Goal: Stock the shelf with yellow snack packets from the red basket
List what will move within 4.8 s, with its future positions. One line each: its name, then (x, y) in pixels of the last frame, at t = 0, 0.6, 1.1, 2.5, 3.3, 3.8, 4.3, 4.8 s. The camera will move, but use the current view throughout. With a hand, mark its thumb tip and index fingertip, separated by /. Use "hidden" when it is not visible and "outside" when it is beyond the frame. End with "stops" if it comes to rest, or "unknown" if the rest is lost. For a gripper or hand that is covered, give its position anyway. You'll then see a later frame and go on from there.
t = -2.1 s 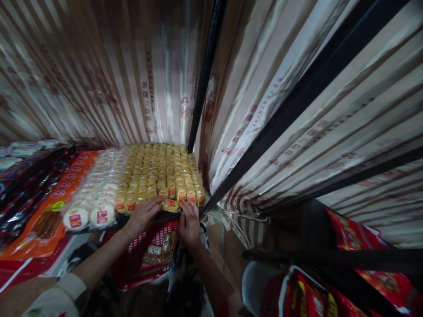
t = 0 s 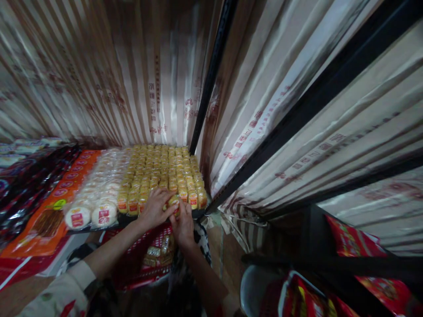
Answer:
left hand: (175, 205)/(176, 194) (174, 193)/(174, 185) (174, 192)/(176, 187) unknown
right hand: (173, 212)/(178, 196) (184, 209)/(183, 196) (185, 210)/(184, 196) (168, 239)/(163, 231) unknown

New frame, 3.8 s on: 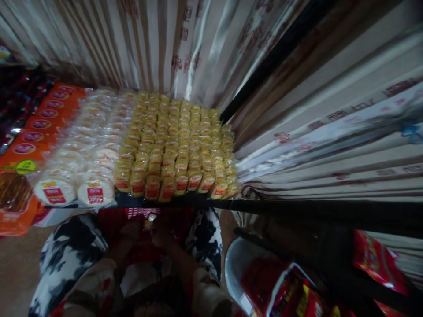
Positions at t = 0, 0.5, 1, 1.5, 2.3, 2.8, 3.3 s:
yellow snack packet with red label: hidden (150, 227) (156, 235) (177, 235) (186, 226) (186, 189) (192, 190)

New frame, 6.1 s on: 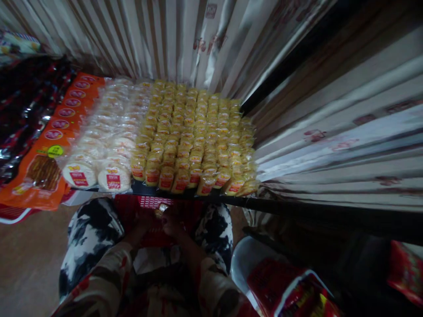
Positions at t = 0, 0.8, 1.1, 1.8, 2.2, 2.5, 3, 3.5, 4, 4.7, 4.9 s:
yellow snack packet with red label: hidden (163, 222) (175, 231) (203, 236) (210, 232) (211, 221) (222, 196) (221, 189) (219, 183) (219, 178) (219, 179)

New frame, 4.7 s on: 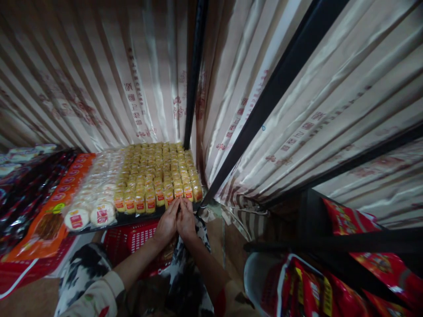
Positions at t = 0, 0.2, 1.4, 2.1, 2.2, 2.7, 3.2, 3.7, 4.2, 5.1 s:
left hand: (178, 215)/(181, 199) (178, 215)/(181, 199) (180, 155)/(178, 153) (181, 150)/(179, 147) (181, 151)/(178, 147) (188, 159)/(186, 154) (182, 201)/(188, 196) (184, 203)/(189, 199) (183, 200)/(190, 198) (188, 171)/(188, 171)
right hand: (181, 211)/(179, 195) (181, 211)/(179, 195) (183, 211)/(180, 196) (183, 213)/(180, 195) (183, 213)/(181, 195) (182, 210)/(180, 194) (179, 208)/(178, 196) (186, 215)/(186, 199) (185, 211)/(186, 196) (186, 213)/(183, 196)

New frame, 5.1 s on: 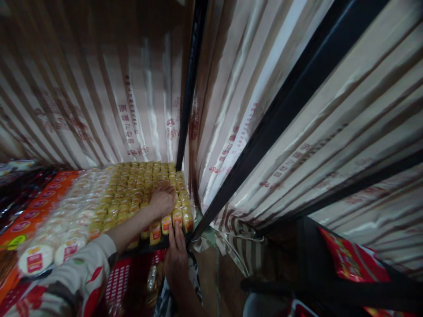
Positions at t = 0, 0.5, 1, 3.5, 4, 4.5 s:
yellow snack packet with red label: hidden hidden hidden hidden (118, 303) (126, 297)
left hand: (178, 196)/(178, 195) (180, 187)/(177, 190) (174, 179)/(175, 180) unknown

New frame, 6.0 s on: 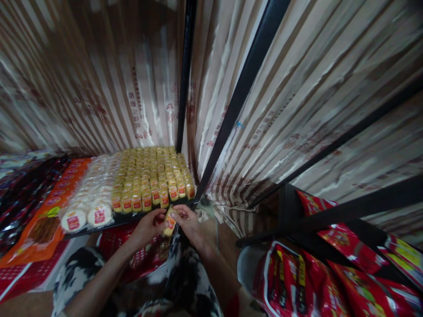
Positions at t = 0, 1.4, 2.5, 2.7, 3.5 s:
yellow snack packet with red label: (170, 223) (182, 192) stops
left hand: (168, 222)/(167, 213) (181, 196)/(181, 191) (179, 203)/(182, 194) stops
right hand: (171, 214)/(174, 210) (186, 210)/(183, 198) (182, 209)/(182, 198) stops

